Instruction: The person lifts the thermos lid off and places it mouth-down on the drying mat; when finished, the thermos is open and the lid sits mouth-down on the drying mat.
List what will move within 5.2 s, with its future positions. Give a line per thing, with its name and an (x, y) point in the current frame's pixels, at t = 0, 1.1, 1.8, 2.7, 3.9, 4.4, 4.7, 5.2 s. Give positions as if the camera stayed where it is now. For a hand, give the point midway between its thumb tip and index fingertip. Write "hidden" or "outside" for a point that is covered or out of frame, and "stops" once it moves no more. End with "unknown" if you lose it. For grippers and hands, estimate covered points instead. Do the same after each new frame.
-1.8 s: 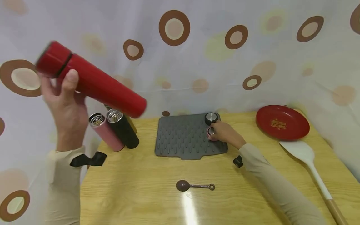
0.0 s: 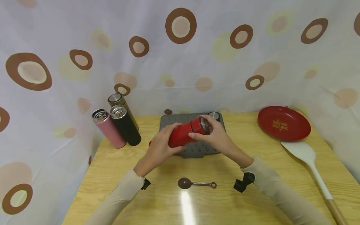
red thermos body: (175, 137) (171, 141) (172, 141) (168, 143) (170, 142) stops
red thermos lid: (200, 126) (201, 139) (202, 137) (198, 138) (200, 137) (203, 133) (201, 135) (198, 133)
left hand: (188, 135) (185, 140) (187, 141) (183, 142) (184, 141) (187, 138) (186, 137) (184, 138)
right hand: (197, 126) (201, 142) (204, 133) (196, 136) (200, 137) (204, 131) (204, 138) (201, 140)

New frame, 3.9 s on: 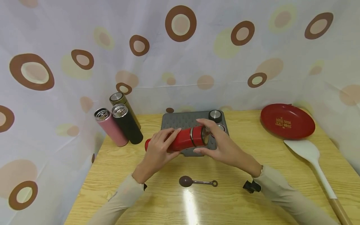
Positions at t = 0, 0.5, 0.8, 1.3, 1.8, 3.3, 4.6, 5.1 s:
red thermos body: (170, 141) (172, 138) (171, 138) (170, 139) (171, 140) (134, 137) (129, 136) (129, 136)
red thermos lid: (200, 136) (204, 131) (201, 133) (198, 132) (202, 131) (215, 112) (200, 119) (200, 118)
left hand: (185, 140) (188, 136) (187, 136) (184, 136) (186, 139) (140, 131) (135, 131) (135, 131)
right hand: (200, 135) (204, 129) (205, 136) (201, 138) (200, 131) (214, 112) (201, 119) (201, 118)

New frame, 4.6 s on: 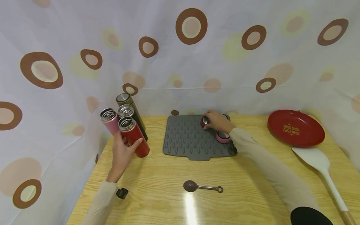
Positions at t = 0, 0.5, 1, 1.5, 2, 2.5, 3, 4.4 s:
gold thermos body: (136, 113) (136, 113) (136, 113) (136, 113) (136, 113) (136, 113) (137, 112) (135, 97)
gold thermos lid: (124, 99) (124, 99) (124, 99) (124, 99) (124, 99) (124, 99) (125, 99) (113, 52)
left hand: (140, 132) (141, 133) (140, 132) (127, 119) (122, 96) (130, 101) (133, 103) (120, 61)

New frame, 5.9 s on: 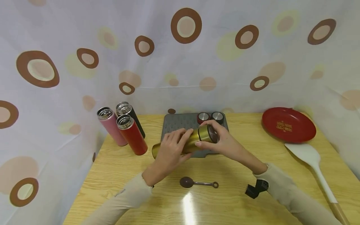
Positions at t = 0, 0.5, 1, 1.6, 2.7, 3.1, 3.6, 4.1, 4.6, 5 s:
gold thermos body: hidden (177, 143) (175, 144) (174, 144) (173, 146) (173, 146) (173, 147) (173, 146) (174, 150) (176, 151)
gold thermos lid: hidden (209, 142) (207, 141) (206, 143) (204, 144) (203, 145) (203, 145) (203, 143) (205, 148) (206, 148)

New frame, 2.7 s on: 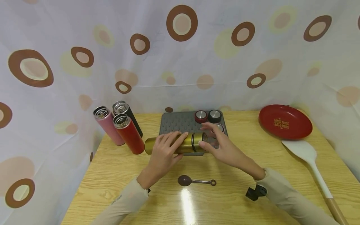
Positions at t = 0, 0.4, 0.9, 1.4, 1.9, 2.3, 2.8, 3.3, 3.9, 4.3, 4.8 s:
right hand: (204, 133) (201, 142) (199, 147) (205, 132) (203, 150) (200, 146) (209, 129) (205, 144) (204, 134) (204, 135) (201, 140)

